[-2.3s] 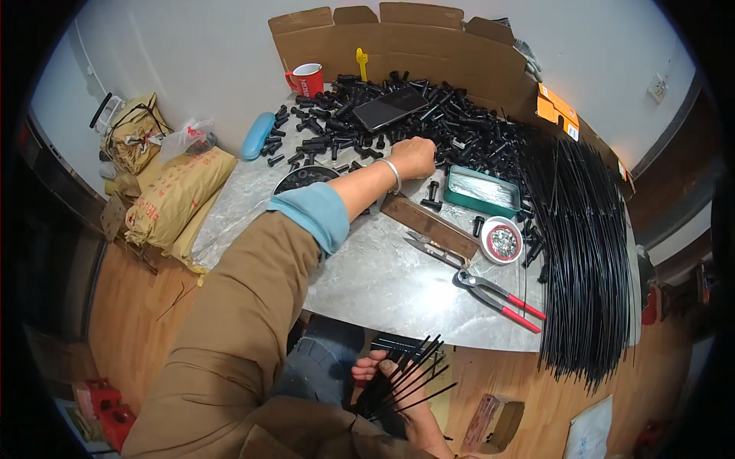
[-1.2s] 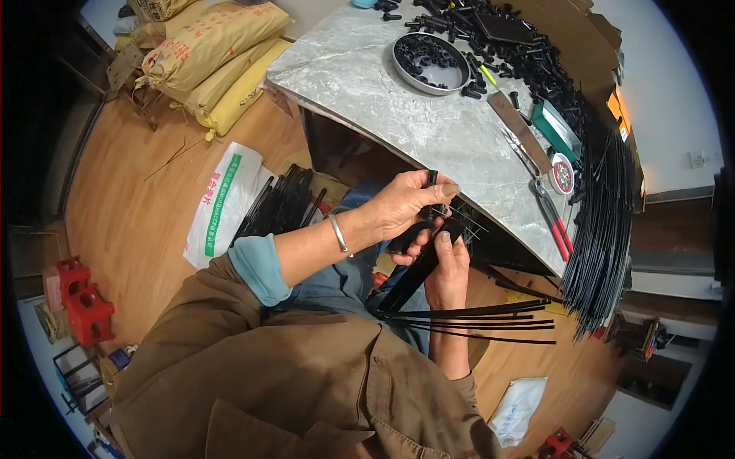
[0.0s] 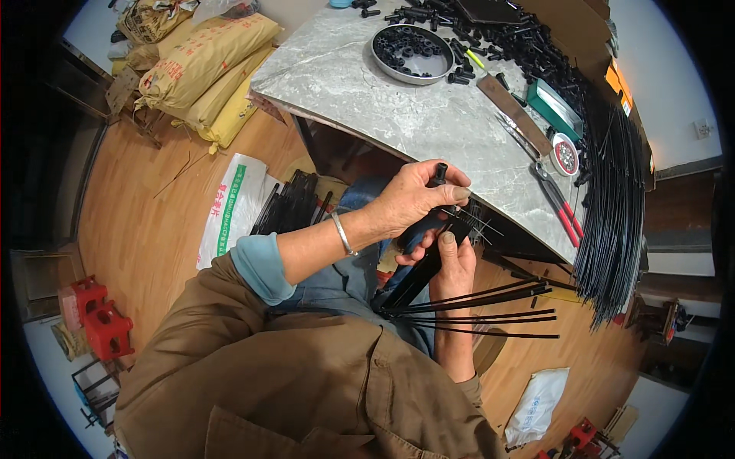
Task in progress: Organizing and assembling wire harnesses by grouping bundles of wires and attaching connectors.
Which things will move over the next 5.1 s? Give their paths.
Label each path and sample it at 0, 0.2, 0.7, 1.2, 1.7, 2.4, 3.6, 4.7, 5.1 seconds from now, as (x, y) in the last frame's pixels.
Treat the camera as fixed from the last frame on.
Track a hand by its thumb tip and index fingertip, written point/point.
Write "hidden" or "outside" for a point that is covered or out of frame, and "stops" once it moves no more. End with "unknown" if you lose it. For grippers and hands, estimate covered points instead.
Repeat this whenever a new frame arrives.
black plastic tube connector: (438, 176) (438, 175) (442, 173) (429, 175) (426, 188) (413, 194) (414, 202) (421, 206) (472, 175)
black plastic tube connector: hidden hidden hidden hidden (457, 193) (451, 195) (450, 197) (467, 214) hidden
left hand: (463, 192)/(464, 186) (463, 193)/(462, 188) (465, 195)/(463, 195) (458, 189)/(451, 190) (450, 209)/(444, 199) (444, 210)/(447, 204) (444, 213)/(448, 206) (450, 174)/(459, 176) (488, 195)/(492, 198)
right hand: (448, 228)/(435, 227) (448, 228)/(435, 228) (444, 226)/(436, 225) (442, 224)/(436, 224) (441, 222)/(435, 219) (433, 228)/(421, 224) (429, 233)/(418, 233) (449, 229)/(455, 215) (446, 224)/(446, 219)

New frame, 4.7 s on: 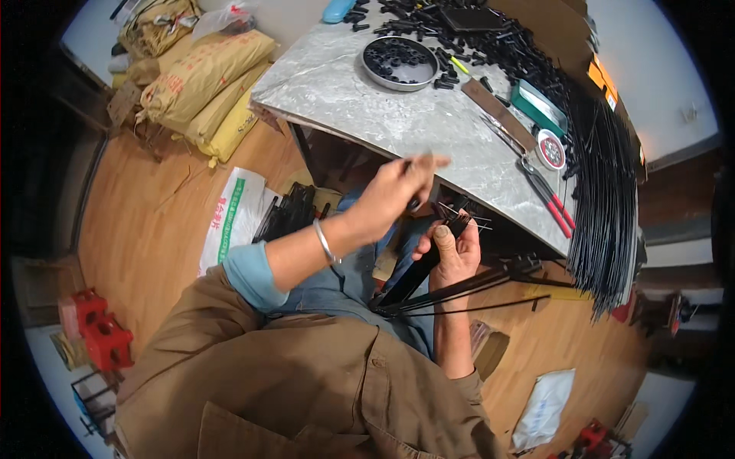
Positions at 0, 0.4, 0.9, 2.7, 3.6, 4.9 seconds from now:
bundle of black rods: (418, 273) (412, 274) (410, 273) (416, 262) (419, 266) (424, 248)
black plastic tube connector: (413, 202) (460, 172) (459, 172) (455, 184) (462, 188) (472, 176)
left hand: (438, 170)/(448, 174) (475, 188)/(480, 193) (467, 179)/(475, 178) (444, 215)/(450, 199) (445, 216)/(457, 206) (457, 201)/(456, 185)
right hand: (441, 223)/(447, 211) (438, 219)/(438, 215) (439, 218)/(436, 213) (432, 226)/(429, 227) (445, 221)/(434, 210) (445, 210)/(443, 218)

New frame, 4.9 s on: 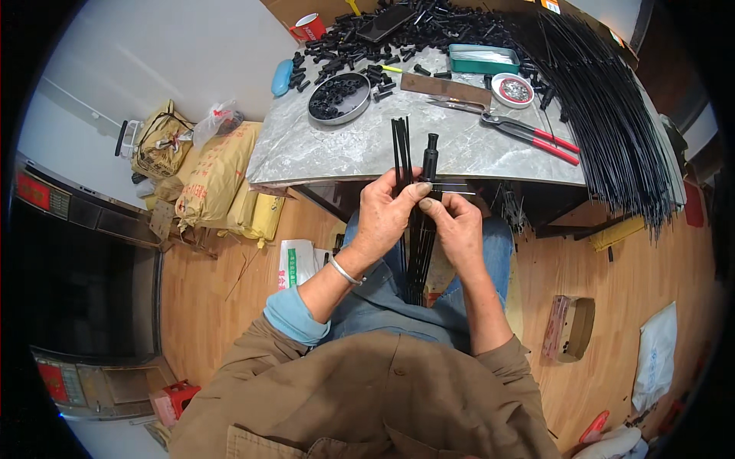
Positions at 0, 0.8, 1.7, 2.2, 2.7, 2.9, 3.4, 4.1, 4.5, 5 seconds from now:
bundle of black rods: (418, 243) (412, 245) (413, 243) (413, 246) (411, 250) (411, 249) (407, 245) (411, 236) (412, 236) (398, 230)
black plastic tube connector: (431, 158) (427, 167) (438, 169) (437, 171) (431, 163) (430, 164) (423, 163) (432, 165) (430, 174) (409, 160)
left hand: (423, 187)/(421, 174) (424, 197)/(427, 185) (426, 193)/(436, 188) (423, 190)/(439, 191) (416, 180)/(438, 185) (416, 183)/(437, 188) (411, 181)/(432, 193) (424, 186)/(441, 193) (420, 196)/(439, 203) (404, 177)/(422, 198)
right hand: (424, 201)/(428, 209) (417, 208)/(428, 222) (427, 211)/(436, 222) (422, 210)/(432, 206) (421, 204)/(426, 192) (420, 205)/(429, 197) (425, 203)/(432, 193) (454, 191)/(453, 202) (529, 142)/(534, 143) (531, 138)/(539, 141)

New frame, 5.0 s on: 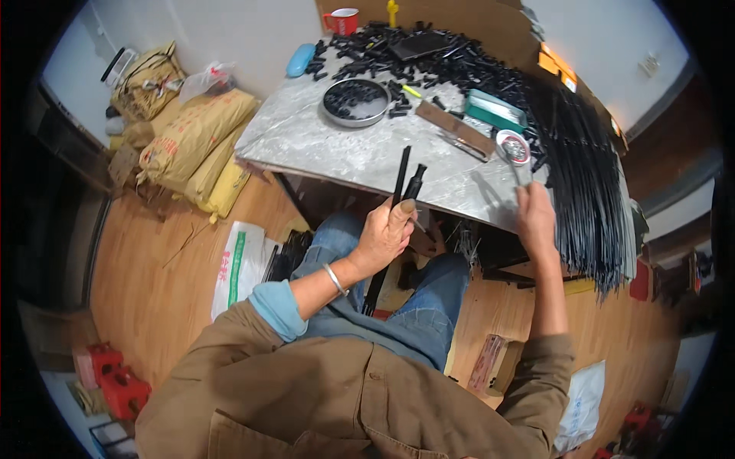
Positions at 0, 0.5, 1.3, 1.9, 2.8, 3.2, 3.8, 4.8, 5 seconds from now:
bundle of black rods: (386, 247) (388, 245) (394, 250) (396, 251) (398, 250) stops
red-handled pincer pliers: (519, 186) (458, 251) (451, 278) (443, 289) (453, 283) (455, 271) (453, 280) (451, 310) (459, 286)
black plastic tube connector: (413, 185) (420, 186) (431, 197) (432, 200) (436, 200) (437, 198) (439, 201) (442, 215) (437, 209)
left hand: (408, 199)/(413, 222) (415, 206)/(418, 219) (421, 219)/(425, 234) (422, 219)/(426, 233) (422, 214)/(430, 235) (428, 217)/(432, 231) (428, 218)/(432, 234) (425, 235)/(432, 248) (420, 230)/(429, 242)
right hand: (518, 193)/(524, 198) (470, 267)/(478, 253) (456, 294)/(457, 293) (441, 313)/(452, 305) (455, 305)/(457, 299) (463, 299)/(467, 293) (456, 298)/(465, 293) (450, 342)/(449, 337) (464, 316)/(470, 296)

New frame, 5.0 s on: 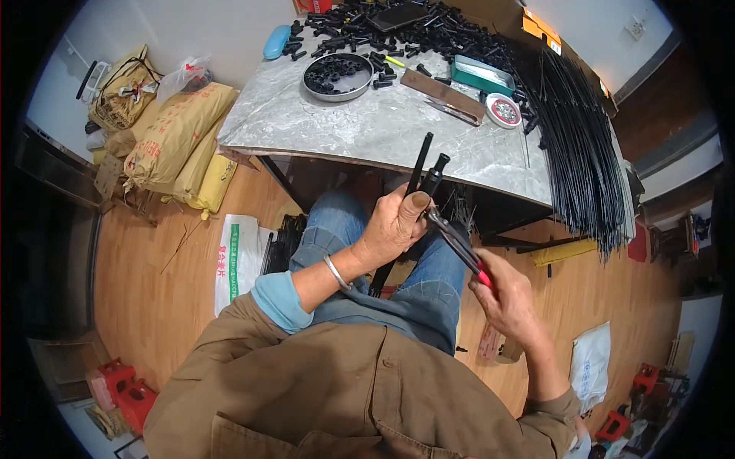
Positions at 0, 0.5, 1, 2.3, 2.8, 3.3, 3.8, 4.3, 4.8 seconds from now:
bundle of black rods: (401, 225) (403, 229) (400, 225) (391, 215) (392, 219) (386, 218) (388, 222) (388, 223) (394, 224)
red-handled pincer pliers: (464, 252) (456, 274) (457, 269) (461, 239) (453, 240) (454, 246) (455, 252) (457, 257) (471, 254)
black plastic tube connector: (434, 174) (441, 181) (436, 177) (417, 162) (419, 163) (414, 166) (417, 169) (417, 172) (426, 178)
left hand: (420, 197)/(429, 210) (424, 199)/(433, 220) (420, 193)/(430, 218) (427, 185)/(419, 202) (421, 179)/(425, 201) (408, 181)/(419, 206) (409, 187)/(423, 212) (413, 196)/(422, 210) (426, 206)/(428, 218)
right hand: (471, 282)/(476, 261) (462, 295)/(446, 299) (457, 290)/(466, 310) (478, 261)/(486, 250) (466, 269)/(471, 252) (463, 280)/(463, 267) (464, 278)/(467, 275) (477, 276)/(462, 281) (480, 282)/(471, 267)

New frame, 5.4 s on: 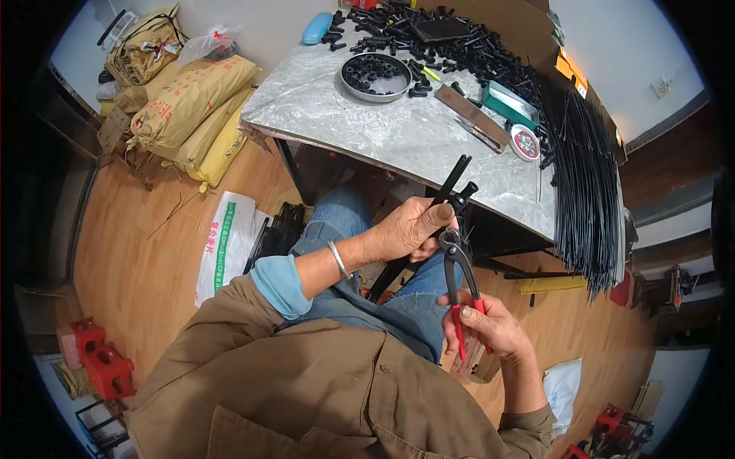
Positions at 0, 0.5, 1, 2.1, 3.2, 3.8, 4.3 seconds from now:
bundle of black rods: (418, 234) (417, 236) (411, 222) (406, 208) (410, 227) stops
red-handled pincer pliers: (461, 287) (462, 287) (474, 247) (535, 123) (483, 200) (485, 204) (450, 232)
black plastic tube connector: (462, 197) (463, 202) (447, 174) (437, 164) (447, 177) (449, 176) (442, 174)
left hand: (447, 208)/(448, 237) (448, 209)/(447, 243) (442, 183)/(447, 216) (432, 168)/(438, 197) (438, 190)/(448, 193) stops
right hand: (463, 308)/(441, 301) (460, 305)/(453, 323) (478, 267)/(483, 265) (536, 139)/(540, 140) (453, 200)/(440, 202) (453, 201)/(442, 206) (428, 225)/(439, 206)

